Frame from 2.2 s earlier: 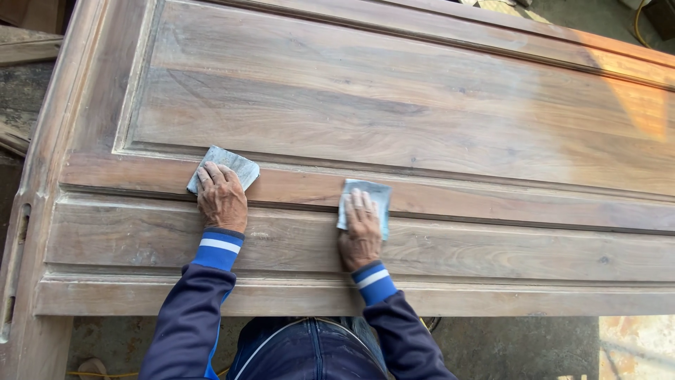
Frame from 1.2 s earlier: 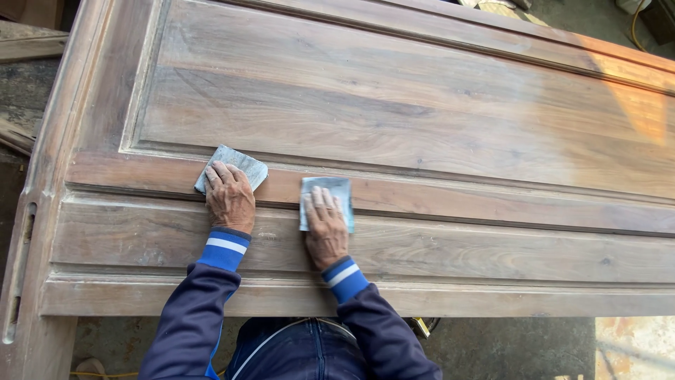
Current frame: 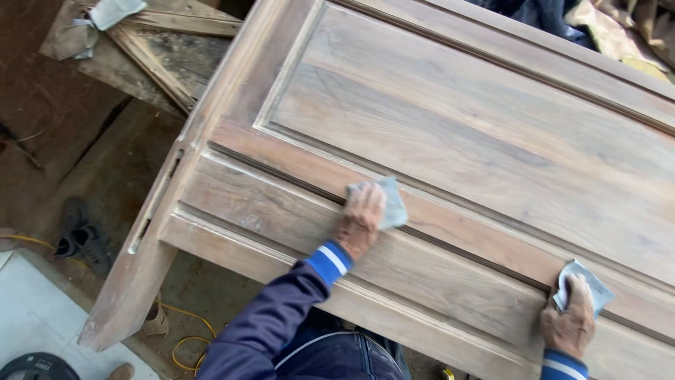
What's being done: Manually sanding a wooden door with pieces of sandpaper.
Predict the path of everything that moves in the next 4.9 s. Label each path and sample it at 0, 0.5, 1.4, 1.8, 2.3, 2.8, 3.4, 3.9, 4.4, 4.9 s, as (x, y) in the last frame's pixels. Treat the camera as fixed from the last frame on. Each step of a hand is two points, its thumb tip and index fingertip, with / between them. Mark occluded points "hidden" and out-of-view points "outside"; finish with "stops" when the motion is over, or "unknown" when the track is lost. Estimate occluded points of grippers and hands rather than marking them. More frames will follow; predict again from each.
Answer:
folded grey-blue sandpaper: (379, 203) (314, 159) (233, 140) (255, 150) (287, 154) (469, 253) (244, 104) (355, 223) (311, 245) (310, 250)
folded light blue sandpaper: (582, 288) (405, 217) (411, 207) (414, 210) (348, 192) (542, 261) (279, 132) (436, 216) (243, 130) (269, 147)
left hand: (372, 209)/(377, 189) (321, 172)/(314, 150) (244, 149)/(231, 131) (260, 154)/(249, 137) (301, 159)/(286, 145) (471, 264)/(459, 238) (247, 107)/(244, 102) (356, 229)/(351, 213) (315, 261)/(306, 237) (312, 258)/(305, 239)
right hand: (554, 296)/(568, 276) (403, 237)/(398, 213) (417, 231)/(395, 207) (419, 230)/(392, 216) (365, 211)/(332, 198) (512, 267)/(499, 259) (295, 149)/(263, 142) (436, 227)/(414, 214) (262, 153)/(233, 140) (275, 158)/(247, 152)

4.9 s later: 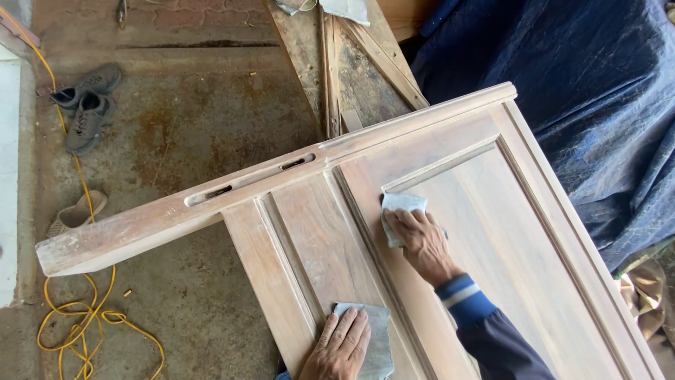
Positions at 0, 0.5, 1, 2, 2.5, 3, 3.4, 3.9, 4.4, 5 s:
folded grey-blue sandpaper: (364, 340) (364, 341) (365, 334) (359, 332) (361, 304) (365, 304) (376, 192) (459, 351) (377, 170) (377, 165)
folded light blue sandpaper: (406, 218) (394, 183) (375, 192) (378, 217) outside (453, 347) (474, 350) outside (459, 349) (452, 310)
left hand: (362, 351)/(365, 325) (363, 355)/(366, 325) (363, 361)/(365, 323) (350, 347)/(364, 319) (356, 325)/(370, 300) (362, 323)/(375, 293) (366, 203)/(380, 174) (446, 341)/(463, 319) (373, 188)/(384, 162) (373, 188)/(387, 158)
right hand: (399, 230)/(384, 205) (390, 207)/(377, 184) (375, 225)/(360, 196) (384, 243)/(363, 214) outside (440, 364)/(435, 334) (467, 378)/(462, 336) outside (441, 364)/(446, 327) (428, 320)/(440, 285)

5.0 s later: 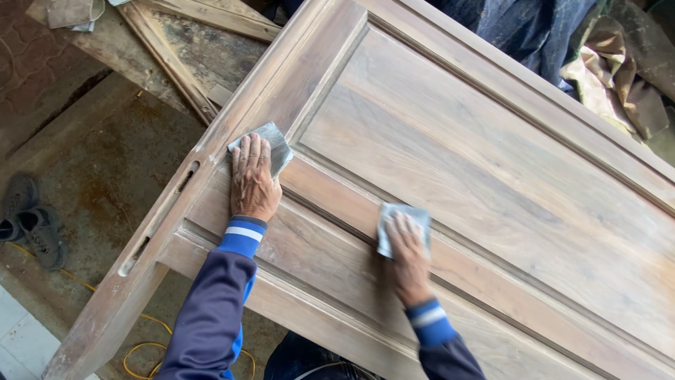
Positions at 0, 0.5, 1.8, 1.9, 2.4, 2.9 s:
folded grey-blue sandpaper: (262, 151) (319, 166) (274, 136) (273, 136) (325, 180) (510, 307)
folded light blue sandpaper: (404, 231) (457, 269) (378, 225) (424, 251) (460, 282) outside
left hand: (275, 172)/(265, 139) (332, 184)/(322, 154) (278, 160)/(276, 137) (273, 163)/(273, 141) (331, 199)/(325, 174) (504, 317)/(516, 295)
right hand: (390, 250)/(383, 217) (448, 289)/(442, 255) (372, 252)/(374, 216) (416, 276)/(419, 239) (451, 303)/(460, 271) outside

